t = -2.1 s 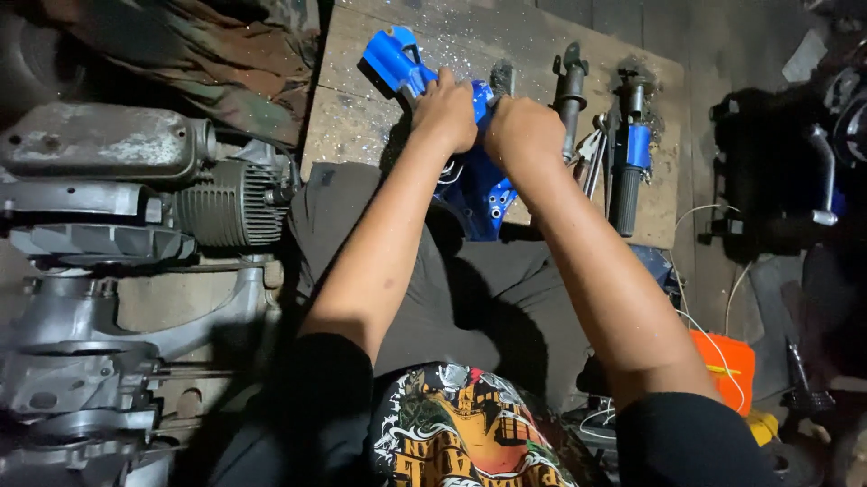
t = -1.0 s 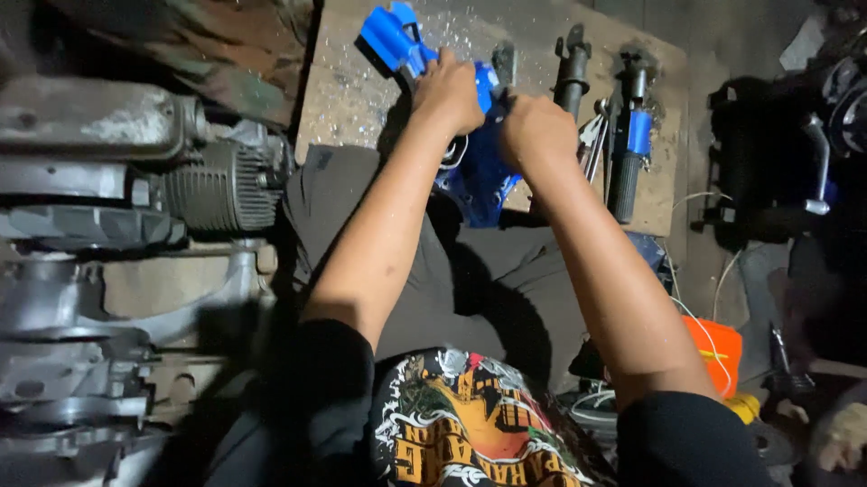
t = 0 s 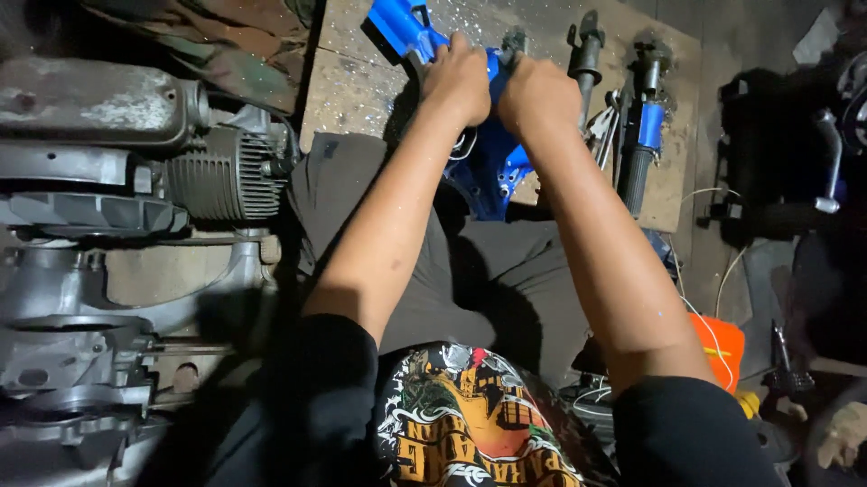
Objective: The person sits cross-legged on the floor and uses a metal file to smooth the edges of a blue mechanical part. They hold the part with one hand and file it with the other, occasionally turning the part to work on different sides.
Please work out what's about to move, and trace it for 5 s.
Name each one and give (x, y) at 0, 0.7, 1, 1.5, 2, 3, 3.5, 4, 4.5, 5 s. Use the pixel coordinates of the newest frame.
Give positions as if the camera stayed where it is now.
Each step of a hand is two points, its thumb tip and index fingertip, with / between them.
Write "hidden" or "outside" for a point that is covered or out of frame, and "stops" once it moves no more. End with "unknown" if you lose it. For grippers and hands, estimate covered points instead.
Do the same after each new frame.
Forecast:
flat metal file: (510, 75) (509, 69) (509, 67) (508, 77) (512, 61) (510, 60) (509, 68) (504, 69) (508, 90) (514, 112)
left hand: (477, 87)/(480, 58) (476, 89)/(481, 58) (476, 89)/(480, 62) (476, 92)/(478, 59) (476, 89)/(479, 55) (477, 91)/(480, 64) (480, 88)/(482, 60) (474, 85)/(480, 60) (487, 100)/(479, 60) (497, 111)/(482, 62)
right hand: (522, 84)/(515, 79) (519, 88)/(515, 99) (524, 91)/(519, 97) (520, 92)/(518, 97) (526, 90)/(521, 86) (525, 85)/(518, 83) (521, 86)/(521, 87) (513, 84)/(514, 80) (528, 112)/(516, 83) (537, 137)/(523, 111)

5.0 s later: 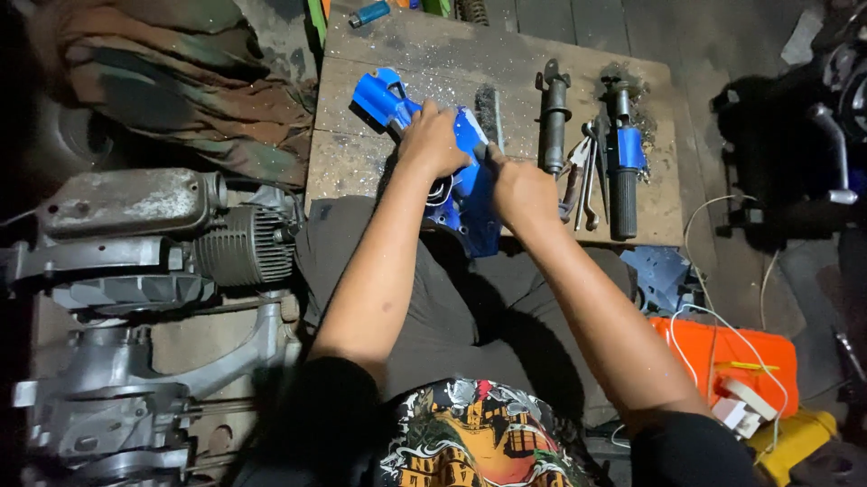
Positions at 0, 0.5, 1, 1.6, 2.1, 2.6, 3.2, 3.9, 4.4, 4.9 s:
flat metal file: (485, 157) (502, 175) (495, 176) (499, 180) (515, 190) (486, 158) (487, 145) (486, 140) (484, 142) (480, 145)
left hand: (470, 158)/(451, 120) (472, 148)/(464, 122) (463, 143)/(458, 123) (466, 144)/(462, 125) (466, 146)/(454, 109) (473, 161)/(455, 103) stops
right hand: (508, 175)/(494, 155) (499, 192)/(509, 178) (494, 195)/(506, 182) (494, 197)/(507, 190) (512, 205)/(512, 163) (509, 178)/(487, 151) (513, 168)/(494, 144) (511, 159)/(491, 133) (506, 169)/(491, 147) (507, 161)/(485, 138)

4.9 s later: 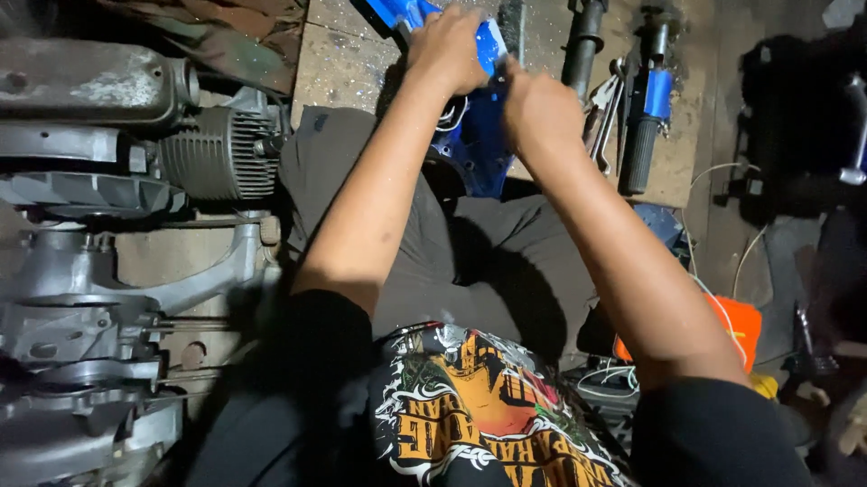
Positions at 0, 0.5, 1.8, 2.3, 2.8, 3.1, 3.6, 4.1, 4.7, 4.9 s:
flat metal file: (503, 66) (504, 60) (505, 54) (507, 66) (504, 58) (497, 50) (496, 48) (495, 47) (489, 36) (494, 47)
left hand: (485, 73)/(481, 11) (480, 74)/(484, 14) (478, 72)/(484, 10) (482, 78)/(484, 13) (476, 68)/(486, 9) (474, 69)/(482, 17) (467, 55)/(486, 19) (464, 62)/(480, 12) (462, 55)/(477, 14) (471, 61)/(483, 13)
right hand: (530, 90)/(508, 59) (528, 88)/(512, 62) (524, 77)/(511, 48) (529, 86)/(513, 61) (527, 76)/(512, 60) (507, 73)/(501, 60) (499, 68)/(500, 65) (509, 69)/(503, 64) (501, 59)/(497, 52) (511, 71)/(501, 57)

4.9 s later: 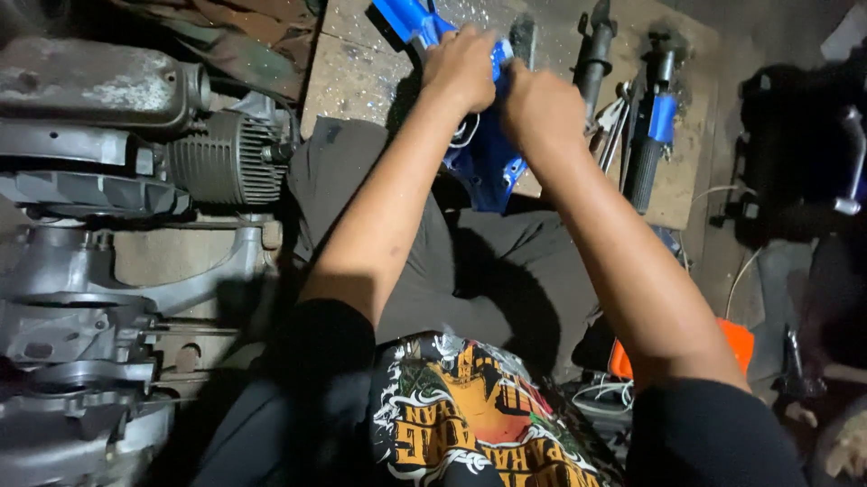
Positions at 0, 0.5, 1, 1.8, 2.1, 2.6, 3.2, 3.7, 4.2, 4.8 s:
flat metal file: (507, 65) (508, 60) hidden hidden hidden hidden hidden (555, 135) (565, 177) (602, 163)
left hand: (482, 77)/(496, 30) (483, 77)/(498, 28) (480, 75)/(488, 29) (476, 75)/(485, 21) (482, 76)/(490, 27) (482, 69)/(489, 31) (477, 84)/(487, 29) (510, 92)/(500, 29) (507, 76)/(492, 31) (493, 52)/(487, 45)
right hand: (523, 89)/(513, 75) (521, 86)/(515, 65) (514, 76)/(513, 72) (501, 76)/(507, 64) (517, 79)/(515, 64) (509, 79)/(518, 83) (517, 63)/(520, 66) (552, 145)/(562, 111) (587, 184)/(567, 139) (607, 138)/(583, 128)

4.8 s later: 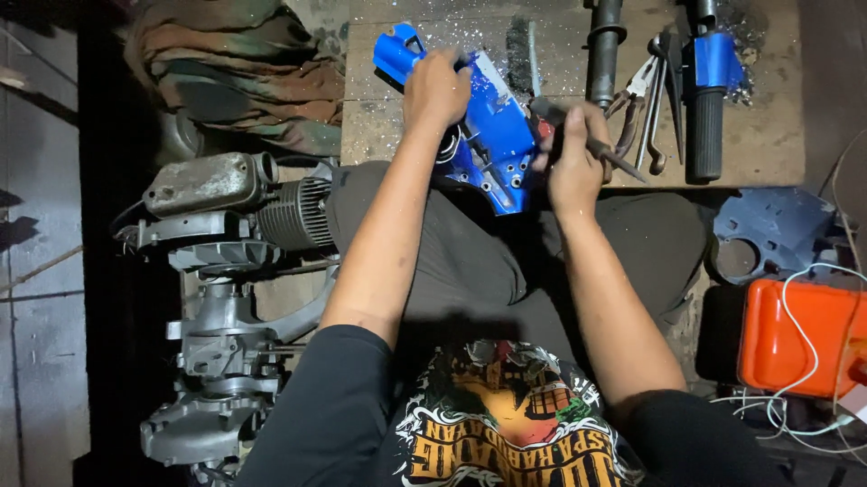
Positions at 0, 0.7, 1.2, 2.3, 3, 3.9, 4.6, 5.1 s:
flat metal file: (585, 137) (525, 33) (512, 16) (518, 26) (529, 30) (515, 19) (509, 16) (520, 18)
left hand: (469, 67)/(466, 62) (459, 60)/(455, 62) (464, 68)/(466, 60) (472, 74)/(456, 68) (438, 84)/(467, 55) stops
right hand: (577, 111)/(558, 108) (512, 27)/(502, 26) (477, 39)/(482, 29) (492, 42)/(494, 61) (502, 36)/(507, 57) (486, 33)/(494, 53) (486, 29)/(490, 49) (493, 27)/(501, 41)

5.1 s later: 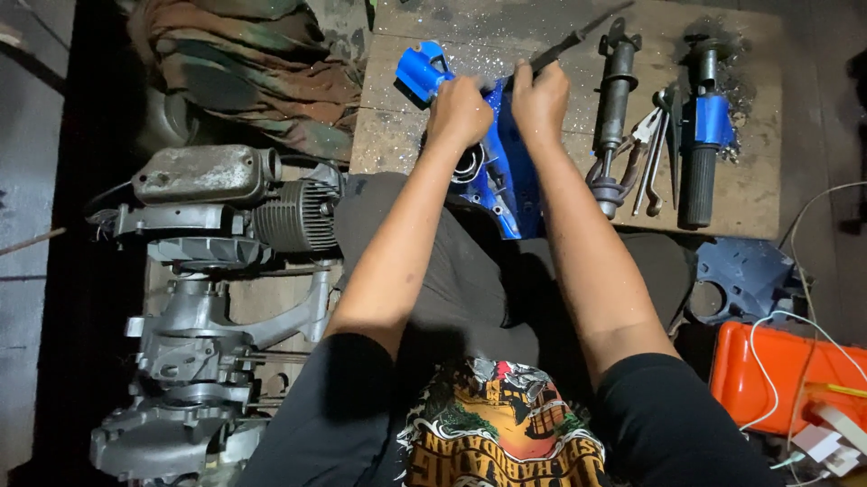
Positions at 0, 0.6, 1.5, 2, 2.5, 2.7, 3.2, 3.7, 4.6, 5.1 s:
flat metal file: (550, 55) (549, 59) (557, 65) (554, 68) (574, 70) (573, 69) (565, 69) (555, 71) stops
left hand: (468, 105)/(494, 87) (469, 104)/(483, 85) (494, 91)/(473, 41) (496, 91)/(489, 66) (499, 91)/(487, 78) (500, 88)/(476, 58) (507, 87)/(476, 87) (501, 99)/(487, 91) stops
right hand: (524, 60)/(528, 74) (522, 62)/(523, 90) (528, 63)/(525, 90) (531, 62)/(524, 84) (551, 60)/(542, 87) (546, 63)/(527, 78) (539, 63)/(533, 85) (528, 72)/(527, 80) stops

